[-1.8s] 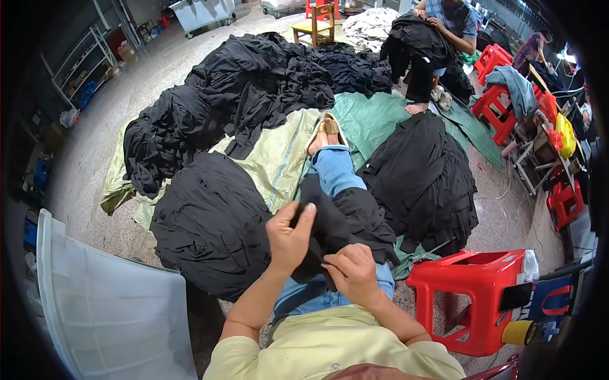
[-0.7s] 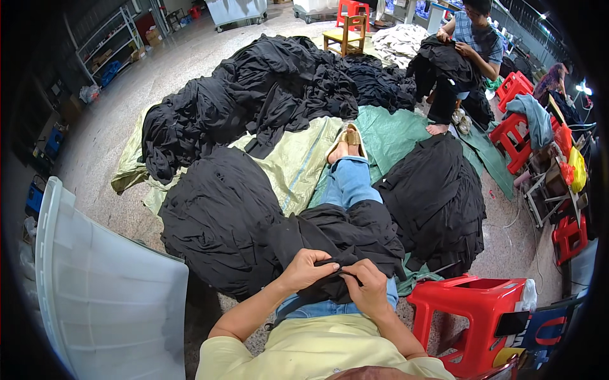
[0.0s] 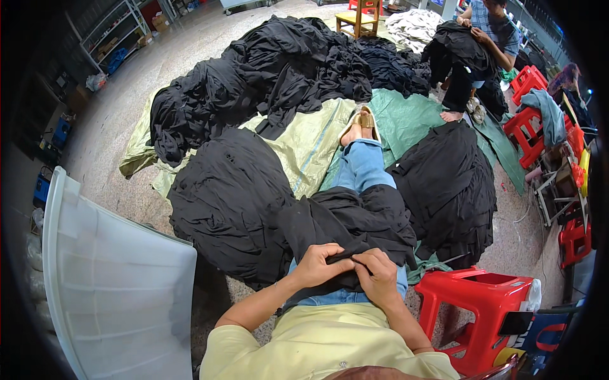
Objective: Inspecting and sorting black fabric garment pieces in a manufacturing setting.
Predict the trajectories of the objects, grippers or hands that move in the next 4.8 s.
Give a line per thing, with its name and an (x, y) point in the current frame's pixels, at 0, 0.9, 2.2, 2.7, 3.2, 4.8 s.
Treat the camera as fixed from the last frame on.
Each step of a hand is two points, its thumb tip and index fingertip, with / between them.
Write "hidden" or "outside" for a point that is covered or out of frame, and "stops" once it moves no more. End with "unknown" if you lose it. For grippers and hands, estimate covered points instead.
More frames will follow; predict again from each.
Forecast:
left hand: (349, 261)/(345, 259) (349, 258)/(348, 260) (356, 232)/(355, 233) (361, 251)/(358, 247) (353, 255)/(353, 259) (348, 257)/(348, 259)
right hand: (356, 263)/(357, 258) (354, 250)/(351, 251) (361, 260)/(364, 255) (368, 259)/(370, 260) (360, 265)/(363, 261) (350, 255)/(352, 247)

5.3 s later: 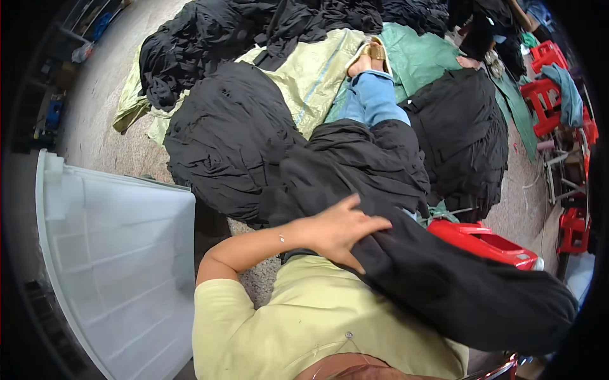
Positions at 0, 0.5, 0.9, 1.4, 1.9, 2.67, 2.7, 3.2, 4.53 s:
black garment: (400, 249) (245, 14) hidden hidden hidden hidden hidden hidden hidden
black garment: (366, 152) (366, 152) (366, 152) (366, 152) (389, 158) (394, 154) (390, 155) (348, 162) (368, 169)
left hand: (358, 267)/(392, 222) (109, 18)/(90, 10) (274, 132)/(272, 126) (372, 170)/(374, 166) (386, 165)/(386, 162) (360, 152)/(361, 160) (358, 155)/(356, 165) (381, 138)/(381, 125) (357, 190)/(355, 198)
right hand: (359, 133)/(384, 112) (333, 11)/outside (393, 131)/(390, 113) (429, 178)/(431, 165) (419, 156)/(412, 148) (376, 169)/(384, 164) (368, 177)/(377, 168) (379, 220)/(384, 195) (366, 198)/(369, 191)

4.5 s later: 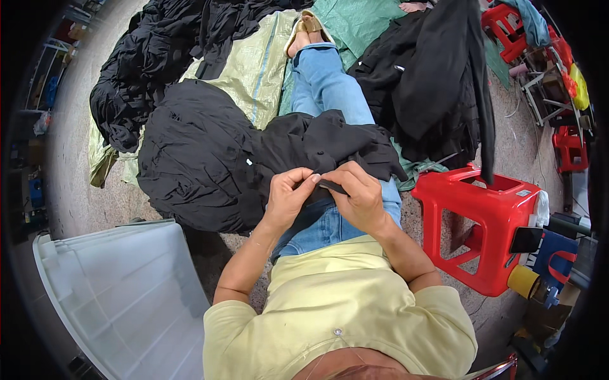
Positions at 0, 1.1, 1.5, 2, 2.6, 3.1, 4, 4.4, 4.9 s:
left hand: (318, 177)/(320, 185) (319, 185)/(320, 185) (296, 177)/(306, 181) (308, 163)/(312, 169) (302, 169)/(309, 170) (303, 167)/(300, 173) (318, 192)/(310, 188) (315, 190)/(314, 190) (316, 189)/(316, 188)
right hand: (330, 183)/(329, 176) (328, 178)/(328, 179) (326, 182)/(327, 176) (308, 210)/(308, 205) (314, 198)/(316, 192) (326, 188)/(325, 180) (327, 192)/(326, 183) (326, 189)/(325, 184) (321, 183)/(319, 185)

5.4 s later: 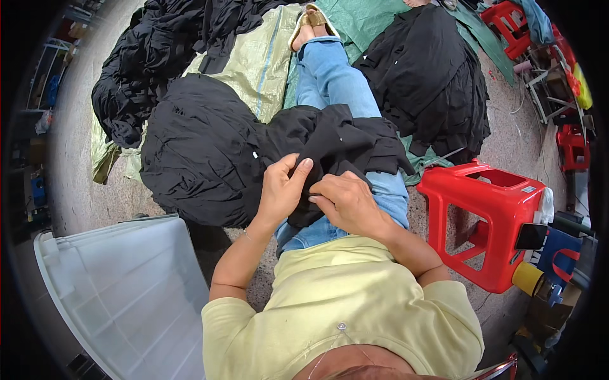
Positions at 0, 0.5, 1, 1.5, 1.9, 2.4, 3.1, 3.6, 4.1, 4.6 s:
black garment: (319, 154) (319, 155) (318, 153) (317, 154) (315, 154) (315, 157) (308, 164) (374, 219) (36, 101) hidden
left hand: (309, 162)/(306, 173) (312, 155)/(315, 161) (323, 163)/(320, 167) (321, 171)/(320, 180) (322, 181)/(314, 180) (320, 184)/(320, 185) (338, 201)/(321, 153) (370, 248)/(401, 214) (46, 106)/(33, 115) (283, 153)/(285, 149)
right hand: (317, 200)/(316, 195) (322, 190)/(319, 188) (328, 183)/(329, 178) (334, 185)/(336, 175) (334, 186)/(333, 178) (333, 185)/(333, 177) (342, 198)/(332, 169) unknown

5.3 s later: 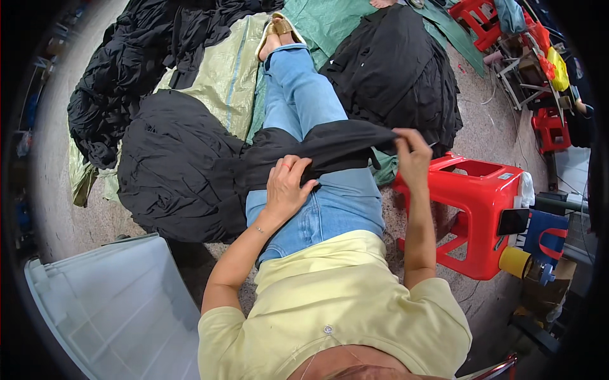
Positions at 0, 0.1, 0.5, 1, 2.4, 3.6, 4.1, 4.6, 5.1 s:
black garment: (309, 154) (315, 151) (305, 149) (317, 147) (308, 161) (309, 163) (308, 164) (310, 160) (307, 167)
left hand: (314, 180)/(309, 164) (313, 170)/(309, 156) (298, 137)/(297, 147) (306, 137)/(304, 143) (306, 197)/(303, 197) (301, 204)/(301, 199) (297, 192)/(298, 196) (314, 180)/(313, 186) (302, 190)/(306, 196)
right hand: (399, 139)/(398, 133) (410, 116)/(408, 109) (340, 122)/(341, 120) (316, 167)/(320, 161) (316, 203)/(314, 195) (312, 197)/(310, 193) (311, 196)/(313, 191) (301, 214)/(304, 208) (316, 202)/(317, 195)

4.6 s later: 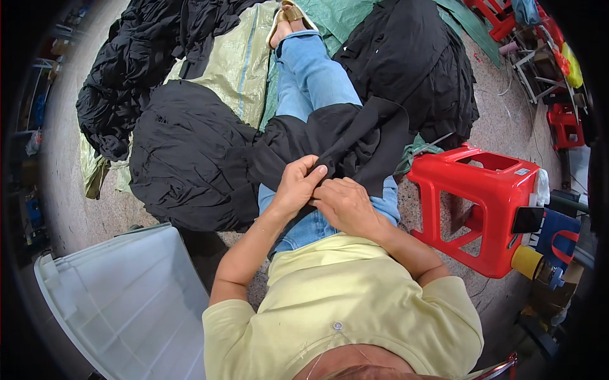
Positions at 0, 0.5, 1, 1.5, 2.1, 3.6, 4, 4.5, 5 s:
black garment: (325, 148) (323, 155) (320, 156) stops
left hand: (330, 169)/(328, 174) (316, 179)/(320, 185) (316, 181)/(317, 187) (320, 192)/(317, 192) (319, 186)/(317, 192) (325, 170)/(327, 172) (324, 178)/(324, 181) (323, 181)/(325, 183) (325, 189)/(321, 191)
right hand: (316, 203)/(318, 198) (331, 191)/(332, 185) (329, 191)/(330, 184) (330, 192)/(330, 186) (324, 182)/(324, 185) (331, 188)/(332, 184) (334, 188)/(336, 184) stops

